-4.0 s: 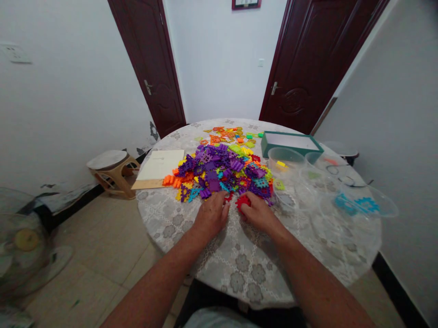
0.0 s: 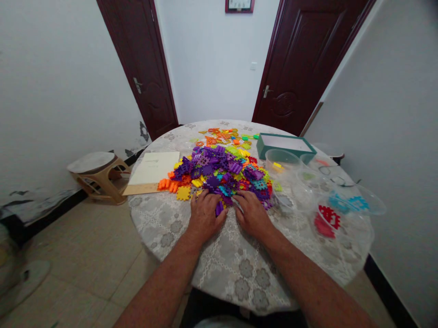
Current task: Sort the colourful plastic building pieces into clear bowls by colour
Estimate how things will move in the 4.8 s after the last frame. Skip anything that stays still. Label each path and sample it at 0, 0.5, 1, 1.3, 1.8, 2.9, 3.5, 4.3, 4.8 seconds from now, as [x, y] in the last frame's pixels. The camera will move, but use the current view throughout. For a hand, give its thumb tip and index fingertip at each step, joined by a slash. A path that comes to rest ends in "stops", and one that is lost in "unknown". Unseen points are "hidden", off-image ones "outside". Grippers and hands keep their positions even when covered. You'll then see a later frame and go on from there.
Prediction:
bunch of ridged and flat purple pieces: [219, 208] [221, 211] [220, 211] [228, 205] [237, 208] [229, 211] [233, 209] [256, 189] [285, 139]
left hand: [224, 210]/[223, 198] [227, 214]/[228, 195] [223, 217]/[225, 200] [230, 215]/[228, 196] [231, 213]/[227, 196] [218, 208]/[221, 205] [204, 212]/[204, 210] [214, 178]/[215, 175] [211, 184]/[213, 180]
right hand: [238, 207]/[231, 198] [234, 205]/[231, 203] [242, 201]/[241, 203] [239, 202]/[236, 198] [238, 209]/[234, 204] [234, 212]/[229, 205] [236, 211]/[234, 206] [258, 191]/[256, 181] [279, 138]/[284, 135]

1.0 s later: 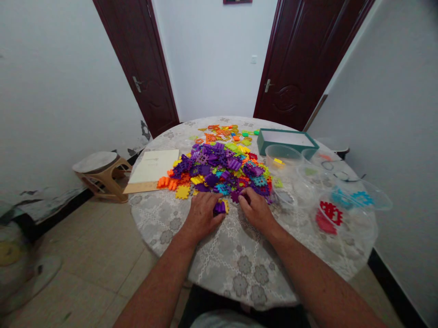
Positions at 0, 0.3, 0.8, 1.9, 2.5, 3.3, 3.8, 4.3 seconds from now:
bunch of ridged and flat purple pieces: [219, 208] [226, 202] [235, 205] [227, 208] [231, 206] [254, 185] [285, 133] hidden
left hand: [222, 214]/[224, 197] [228, 212]/[226, 193] [229, 210]/[225, 193] [216, 205]/[219, 202] [202, 209]/[203, 207] [212, 175]/[213, 172] [209, 181]/[211, 177] [207, 182]/[209, 177]
right hand: [241, 197]/[240, 199] [237, 199]/[234, 195] [236, 205]/[232, 201] [231, 209]/[227, 201] [234, 208]/[232, 202] [256, 187]/[254, 178] [279, 133]/[284, 129] [276, 130]/[278, 127]

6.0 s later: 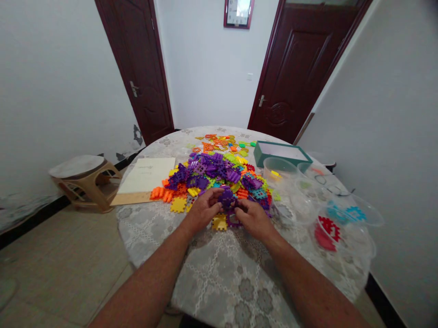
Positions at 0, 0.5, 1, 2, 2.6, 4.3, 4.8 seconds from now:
bunch of dark purple building pieces: [227, 199] [223, 198] [228, 204] [216, 196] [226, 204] hidden hidden
left hand: [223, 207]/[226, 191] [222, 203]/[224, 190] [229, 211]/[231, 197] [217, 194]/[213, 192] [227, 206]/[229, 194] [214, 197]/[216, 199] [209, 197]/[212, 198]
right hand: [236, 210]/[230, 210] [237, 202]/[237, 199] [235, 200]/[236, 199] [246, 194]/[242, 192] [237, 198]/[234, 201] [265, 146]/[264, 144] [233, 180]/[234, 174]

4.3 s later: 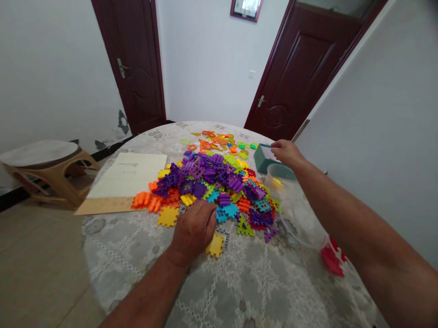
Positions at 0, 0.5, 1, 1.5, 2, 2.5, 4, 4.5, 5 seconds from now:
yellow square building piece: [215, 244] [215, 244] [215, 244] [215, 244] [215, 244] [215, 244] [230, 218] [240, 214] [266, 197]
purple ridged building piece: [224, 199] [224, 199] [224, 201] [248, 179] [271, 152] [282, 148] hidden hidden hidden
grey square building piece: [224, 241] [224, 241] [224, 241] [224, 241] [224, 241] [224, 241] hidden [219, 221] [217, 212]
left hand: [215, 212]/[217, 213] [209, 210]/[211, 211] [208, 209]/[210, 211] [209, 211]/[212, 214] [209, 212]/[211, 214] [209, 211]/[210, 212] [218, 216]/[220, 210] [225, 228]/[228, 219] [218, 218]/[221, 197]
right hand: [271, 152]/[270, 149] [236, 189]/[237, 182] [227, 207]/[227, 199] [248, 184]/[251, 177] [274, 154]/[274, 148] [284, 146]/[282, 140] [228, 232]/[227, 215] [244, 218]/[243, 210] [266, 204]/[262, 197]

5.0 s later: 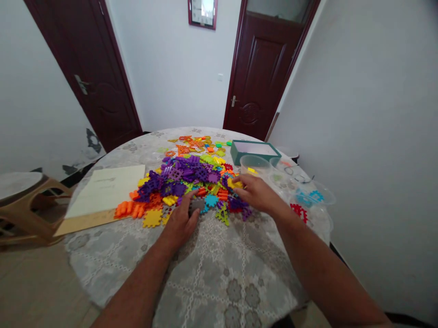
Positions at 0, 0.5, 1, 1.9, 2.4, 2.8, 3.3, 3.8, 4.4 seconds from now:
yellow square building piece: [235, 183] [244, 180] [252, 178] stops
grey square building piece: [197, 206] [228, 197] [258, 188] [262, 205] stops
lime green triangular building piece: [223, 215] [223, 215] [223, 215] [219, 215] [212, 223] [209, 222] hidden hidden hidden
handful of purple building pieces: hidden hidden hidden hidden [213, 212] [214, 211] [215, 217] [214, 216] [214, 228]
left hand: [197, 209]/[197, 191] [203, 212]/[206, 199] [200, 208]/[201, 203] [198, 207]/[199, 207] [199, 208]/[198, 206] [213, 229]/[214, 207] [213, 226]/[212, 207] stops
right hand: [235, 188]/[231, 184] [241, 182]/[236, 180] [259, 190]/[254, 184] [218, 213]/[221, 203] [218, 213]/[216, 203] [216, 216]/[214, 205] [221, 204]/[226, 192] [221, 210]/[225, 198] [222, 218]/[214, 203]

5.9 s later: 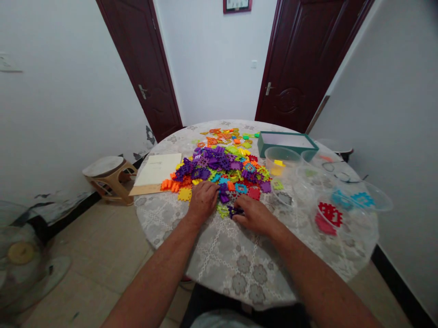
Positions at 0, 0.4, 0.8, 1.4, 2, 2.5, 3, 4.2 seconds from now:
handful of purple building pieces: [233, 210] [233, 195] [232, 199] [247, 187] [244, 190] [236, 193] [240, 192] [273, 140]
left hand: [218, 192]/[220, 189] [215, 189]/[216, 187] [224, 203]/[226, 203] [225, 201]/[227, 192] [222, 186]/[225, 184] [230, 189]/[232, 191] [235, 193]/[236, 200] [229, 196]/[228, 203]
right hand: [235, 216]/[235, 211] [235, 201]/[238, 204] [233, 203]/[233, 196] [246, 191]/[246, 186] [243, 192]/[244, 189] [237, 199]/[238, 190] [241, 194]/[238, 188] [271, 134]/[276, 131]

